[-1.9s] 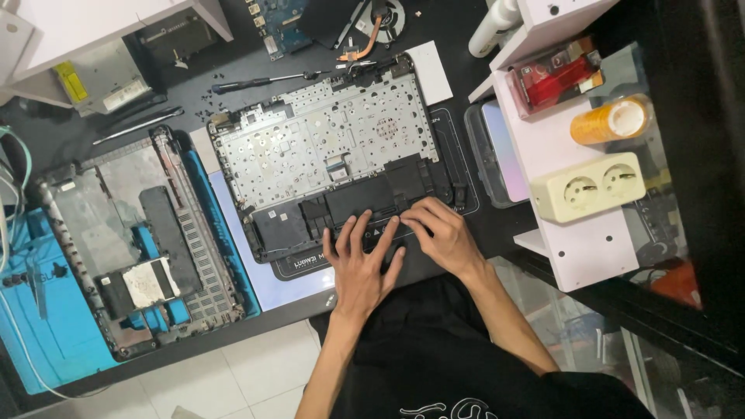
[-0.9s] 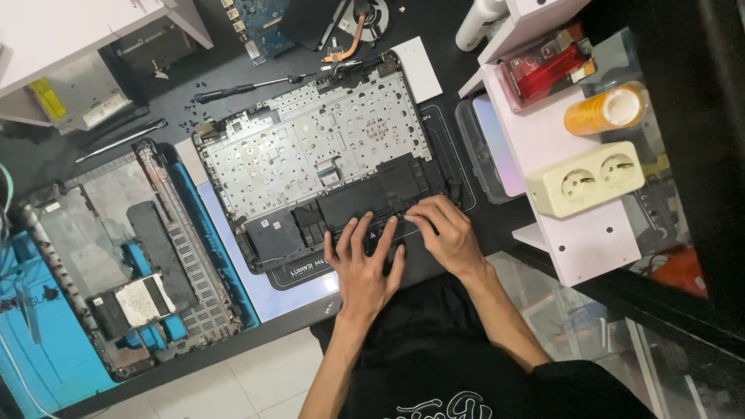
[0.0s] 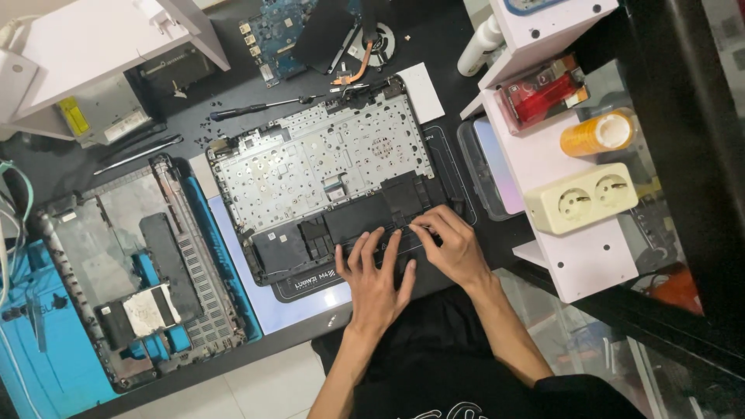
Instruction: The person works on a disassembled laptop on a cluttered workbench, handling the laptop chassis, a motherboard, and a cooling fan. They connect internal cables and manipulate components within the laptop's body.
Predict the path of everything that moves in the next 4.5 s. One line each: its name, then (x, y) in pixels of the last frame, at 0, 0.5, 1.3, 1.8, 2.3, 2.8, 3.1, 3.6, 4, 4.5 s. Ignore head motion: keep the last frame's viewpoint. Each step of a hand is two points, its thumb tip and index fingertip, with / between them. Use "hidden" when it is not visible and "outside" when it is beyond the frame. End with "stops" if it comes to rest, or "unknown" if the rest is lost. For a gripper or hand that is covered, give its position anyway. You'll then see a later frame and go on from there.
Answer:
thin black-and-white speaker cable: (406, 227) (408, 228) (415, 226) (418, 229) (416, 228) (415, 232) (415, 229) (415, 230) (421, 228) (431, 229)
left hand: (412, 263)/(399, 234) (413, 262)/(405, 233) (410, 259)/(406, 230) (408, 258)/(406, 231) (409, 259)/(405, 232) (406, 258)/(404, 234) (408, 259)/(405, 233) (409, 258)/(406, 233) (409, 257)/(407, 234) (420, 256)/(423, 231)
right hand: (416, 226)/(418, 221) (418, 229)/(419, 224) (426, 228)/(426, 223) (430, 235)/(432, 230) (424, 231)/(429, 228) (424, 235)/(428, 232) (425, 231)/(428, 228) (424, 230)/(428, 226) (431, 227)/(436, 224) (441, 231)/(442, 225)

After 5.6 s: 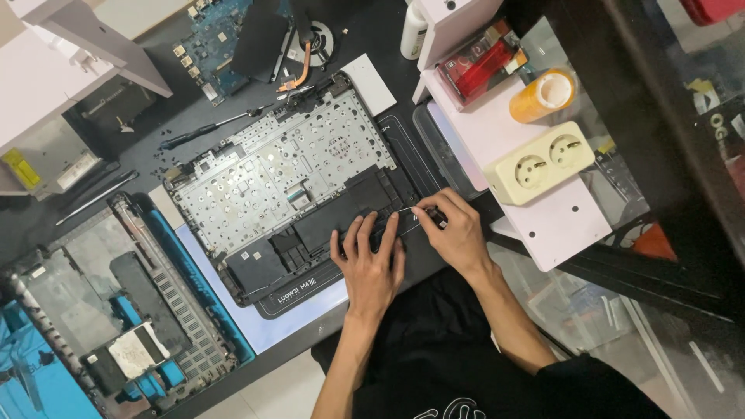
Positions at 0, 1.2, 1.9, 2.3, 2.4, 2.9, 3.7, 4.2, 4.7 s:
left hand: (397, 243)/(395, 216) (399, 243)/(394, 217) (400, 242)/(394, 217) (397, 242)/(393, 219) (396, 243)/(392, 221) (399, 242)/(389, 219) stops

